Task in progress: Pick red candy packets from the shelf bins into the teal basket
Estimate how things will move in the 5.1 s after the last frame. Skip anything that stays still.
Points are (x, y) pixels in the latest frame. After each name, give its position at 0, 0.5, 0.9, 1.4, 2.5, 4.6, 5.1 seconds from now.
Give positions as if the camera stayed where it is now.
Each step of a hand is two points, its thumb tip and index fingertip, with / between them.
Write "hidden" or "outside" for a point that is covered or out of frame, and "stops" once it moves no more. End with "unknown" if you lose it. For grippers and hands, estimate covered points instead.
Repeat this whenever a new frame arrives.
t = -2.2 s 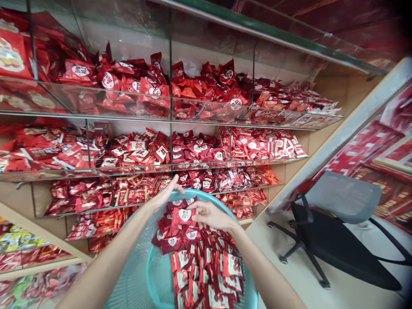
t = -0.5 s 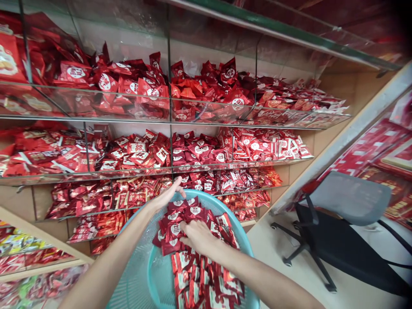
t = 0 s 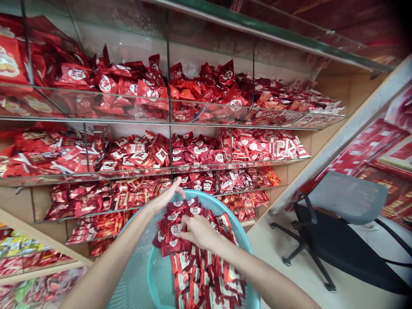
teal plastic basket: (181, 269) (180, 266) (179, 264) (178, 267) (177, 266) (178, 261) (180, 264)
dark red candy packet: (176, 230) (166, 236) (166, 236) (166, 236) (168, 233) (166, 236) (166, 236)
right hand: (179, 235)/(183, 229) (195, 163)/(198, 163) (192, 156)/(198, 149) (192, 151)/(198, 147) (176, 244)/(171, 233) (202, 142)/(201, 143) (181, 205)/(186, 210)

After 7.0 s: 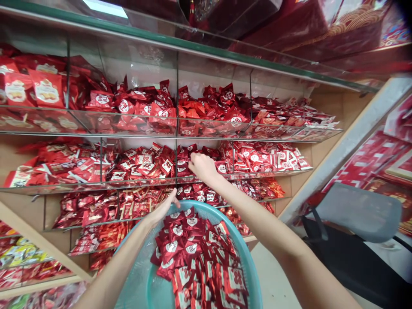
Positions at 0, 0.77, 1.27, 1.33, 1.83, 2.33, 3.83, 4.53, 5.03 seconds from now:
teal plastic basket: (184, 274) (184, 273) (184, 280) (183, 281) (181, 281) (182, 278) (183, 273) (183, 282) (183, 283)
dark red candy packet: hidden (194, 151) (186, 210) (185, 216) (180, 222) (182, 217) stops
dark red candy packet: hidden hidden hidden hidden hidden hidden (193, 153) (203, 188) (195, 216)
right hand: (193, 163)/(192, 162) (203, 154)/(204, 156) (195, 206)/(198, 206) (193, 212)/(196, 212) (185, 219)/(189, 218) (188, 214)/(191, 214) (200, 149)/(198, 150) (205, 178)/(205, 179) (192, 207)/(191, 210)

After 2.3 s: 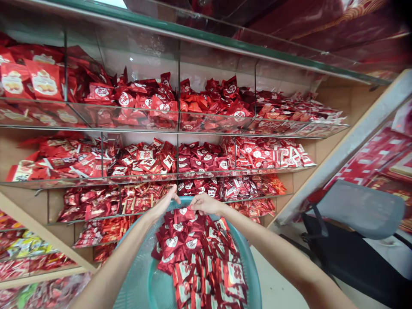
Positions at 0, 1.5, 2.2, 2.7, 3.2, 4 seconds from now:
dark red candy packet: hidden (194, 148) (205, 183) (197, 211) (184, 210) (178, 217)
right hand: (189, 209)/(192, 209) (201, 144)/(199, 146) (206, 174)/(207, 174) (193, 202)/(193, 205) (183, 200)/(180, 200) (180, 203)/(174, 201)

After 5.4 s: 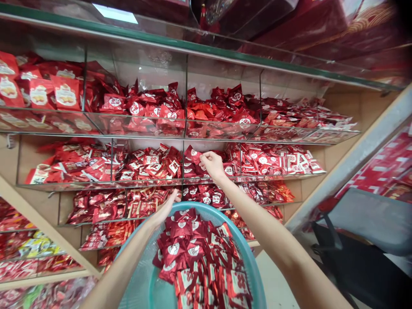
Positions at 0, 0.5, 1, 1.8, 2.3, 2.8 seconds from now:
teal plastic basket: (186, 275) (184, 282) (184, 284) (184, 286) (185, 290) (184, 292)
dark red candy packet: (193, 154) (193, 197) (194, 202) (193, 206) (196, 207) (196, 210)
right hand: (201, 156)/(202, 158) (201, 192)/(203, 193) (201, 212)/(197, 212) (197, 209)/(200, 215) (202, 210)/(206, 217) (204, 213)/(208, 219)

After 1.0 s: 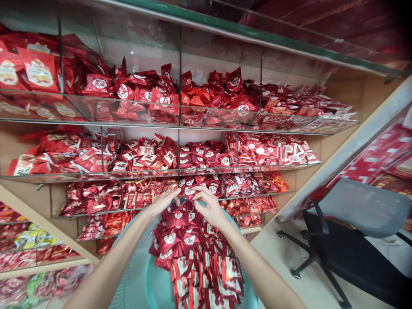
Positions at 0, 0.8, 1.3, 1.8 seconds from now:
dark red candy packet: (189, 192) (188, 196) (192, 198) (192, 200)
right hand: (196, 202)/(193, 202) (193, 200)/(196, 205) (198, 201)/(202, 207) (199, 203)/(204, 209)

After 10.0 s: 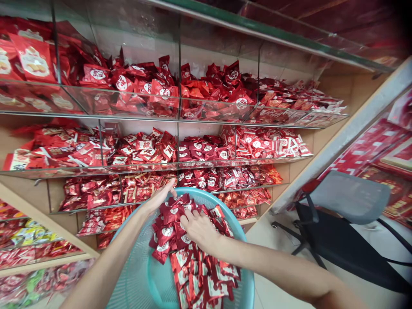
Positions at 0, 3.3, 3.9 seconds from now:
right hand: (188, 228)/(184, 222) (178, 211)/(176, 209) (175, 209)/(176, 209)

